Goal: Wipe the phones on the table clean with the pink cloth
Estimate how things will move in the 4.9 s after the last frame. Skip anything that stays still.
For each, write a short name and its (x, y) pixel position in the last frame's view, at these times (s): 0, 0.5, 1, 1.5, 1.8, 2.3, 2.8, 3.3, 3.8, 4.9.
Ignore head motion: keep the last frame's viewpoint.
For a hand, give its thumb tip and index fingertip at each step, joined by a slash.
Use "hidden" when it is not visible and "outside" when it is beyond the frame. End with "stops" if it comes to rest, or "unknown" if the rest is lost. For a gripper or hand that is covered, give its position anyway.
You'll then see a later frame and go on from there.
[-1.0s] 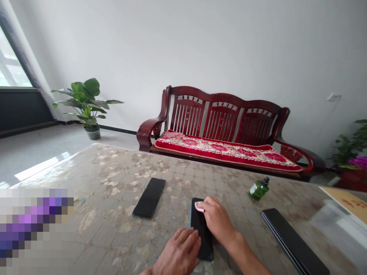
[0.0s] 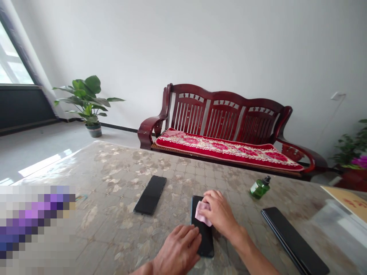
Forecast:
blue-backed smartphone: (202, 227) (202, 227) (202, 227) (201, 225) (201, 225) (201, 224) (200, 223) (198, 220) (196, 219) (196, 214)
small pink cloth: (202, 212) (198, 205) (198, 207) (200, 216) (200, 203) (201, 221) (202, 223) (199, 212) (190, 207) (199, 217)
left hand: (198, 255)/(202, 241) (199, 256)/(201, 241) (199, 255)/(202, 241) (199, 258)/(203, 242) (200, 258)/(203, 241) (200, 257)/(202, 242) (200, 257)/(203, 241) (195, 249)/(199, 241) (195, 249)/(198, 241) (191, 238)/(197, 235)
right hand: (203, 209)/(202, 207) (202, 209)/(197, 207) (203, 214)/(193, 212) (205, 221)/(197, 208) (204, 212)/(196, 199) (209, 230)/(196, 213) (212, 239)/(197, 220) (205, 221)/(192, 209) (196, 214)/(184, 206) (202, 223)/(193, 213)

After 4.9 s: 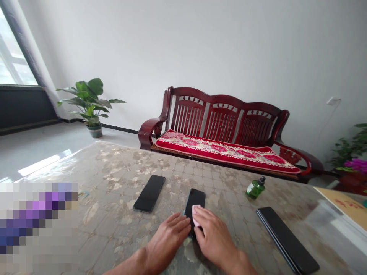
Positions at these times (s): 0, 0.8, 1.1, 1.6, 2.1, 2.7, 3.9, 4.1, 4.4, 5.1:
blue-backed smartphone: (193, 212) (194, 213) (195, 214) (194, 208) (194, 205) (192, 203) stops
small pink cloth: (196, 214) (201, 192) (198, 204) (195, 196) (198, 203) (205, 194) (191, 197) (194, 194) (192, 199) (199, 194)
left hand: (188, 233)/(194, 231) (183, 238)/(193, 233) (185, 246)/(193, 234) (201, 245)/(198, 218) (197, 228)/(195, 208) (181, 214)/(189, 209) (181, 211)/(186, 212) (179, 211)/(184, 210) (180, 212)/(186, 210) (179, 209)/(184, 207)
right hand: (199, 220)/(190, 210) (207, 193)/(203, 194) (203, 209)/(193, 208) (200, 201)/(190, 194) (206, 209)/(194, 203) (213, 201)/(205, 192) (199, 207)/(189, 197) (202, 205)/(192, 195) (200, 208)/(190, 198) (205, 203)/(195, 194)

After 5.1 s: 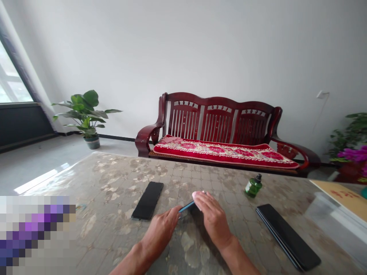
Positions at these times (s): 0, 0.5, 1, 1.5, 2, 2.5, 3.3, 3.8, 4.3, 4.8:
blue-backed smartphone: (189, 207) (194, 207) (203, 204) (201, 202) (193, 207) (189, 208) (191, 201) (195, 204) (190, 206) (191, 207)
small pink cloth: (196, 198) (209, 194) (212, 199) (208, 194) (197, 197) (192, 199) (206, 196) (203, 193) (191, 200) (190, 200)
left hand: (177, 214)/(183, 212) (184, 213)/(185, 215) (195, 208)/(199, 209) (195, 205)/(197, 204) (193, 207)/(197, 202) (190, 207)/(193, 203) (185, 203)/(187, 202) (192, 205)/(192, 204) (186, 209)/(187, 210) (186, 211)/(188, 210)
right hand: (202, 206)/(192, 198) (213, 198)/(207, 193) (213, 201)/(210, 198) (216, 199)/(207, 192) (206, 207)/(200, 197) (202, 209)/(196, 198) (205, 200)/(203, 188) (208, 203)/(202, 191) (204, 210)/(192, 198) (202, 209)/(191, 198)

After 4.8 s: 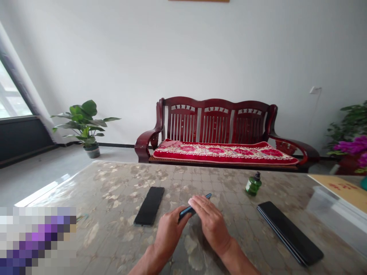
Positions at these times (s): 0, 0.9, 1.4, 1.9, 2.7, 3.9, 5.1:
blue-backed smartphone: (192, 209) (193, 216) (196, 223) (196, 230) (197, 235) (199, 234) (200, 232)
small pink cloth: (191, 202) (205, 199) (203, 200) (196, 203) (198, 205) (198, 216) (193, 210)
left hand: (187, 214)/(189, 212) (186, 218)/(186, 207) (188, 253)/(193, 213) (190, 262)/(192, 231) (195, 264)/(195, 240) (199, 263)/(195, 241) (192, 269)/(195, 259)
right hand: (203, 210)/(191, 200) (211, 204)/(202, 195) (210, 207)/(200, 197) (206, 212)/(194, 201) (208, 216)/(195, 205) (209, 226)/(195, 215) (203, 220)/(190, 210)

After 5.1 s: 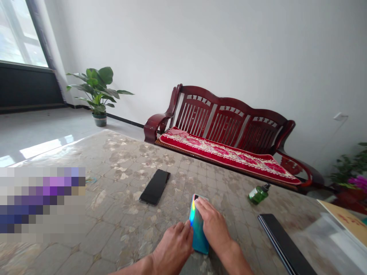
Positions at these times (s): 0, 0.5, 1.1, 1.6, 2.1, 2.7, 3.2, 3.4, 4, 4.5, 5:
blue-backed smartphone: (199, 224) (198, 223) (198, 219) (198, 219) (196, 214) (196, 204) (193, 201) (190, 203) stops
small pink cloth: (197, 202) (196, 216) (195, 222) (199, 227) (208, 224) (189, 206) (189, 197) (197, 187) (201, 181) (203, 186) (206, 188)
left hand: (187, 255)/(191, 247) (188, 249)/(190, 246) (188, 243)/(187, 240) (189, 244)/(186, 234) (193, 244)/(193, 214) (181, 219)/(187, 219) (178, 212)/(185, 207) (177, 211)/(185, 205) (176, 211)/(184, 201) (178, 210)/(186, 201) (179, 208)/(186, 200)
right hand: (206, 214)/(193, 201) (210, 231)/(194, 215) (205, 234)/(191, 223) (206, 240)/(194, 227) (204, 226)/(203, 213) (198, 224)/(190, 208) (193, 208)/(185, 196) (203, 196)/(193, 185) (207, 189)/(200, 177) (206, 194)/(198, 183) (207, 192)/(199, 185)

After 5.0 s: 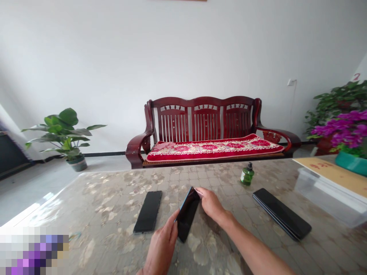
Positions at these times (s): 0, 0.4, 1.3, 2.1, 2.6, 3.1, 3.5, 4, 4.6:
small pink cloth: (198, 191) (198, 191) (202, 202) (197, 207) (197, 207) (198, 207) (198, 204) (191, 208) (198, 208)
left hand: (175, 224)/(181, 212) (178, 223)/(182, 218) (189, 221)/(188, 217) (183, 213)/(184, 214) (182, 211)/(183, 212) (183, 212)/(185, 212) (183, 212)/(184, 213) (184, 214)/(185, 213) (185, 215)/(185, 215)
right hand: (201, 195)/(191, 191) (199, 194)/(192, 194) (200, 205)/(197, 197) (200, 208)/(191, 204) (203, 205)/(191, 205) (195, 203)/(193, 206) (197, 208)/(192, 202) (194, 209)/(181, 201) (198, 204)/(194, 210)

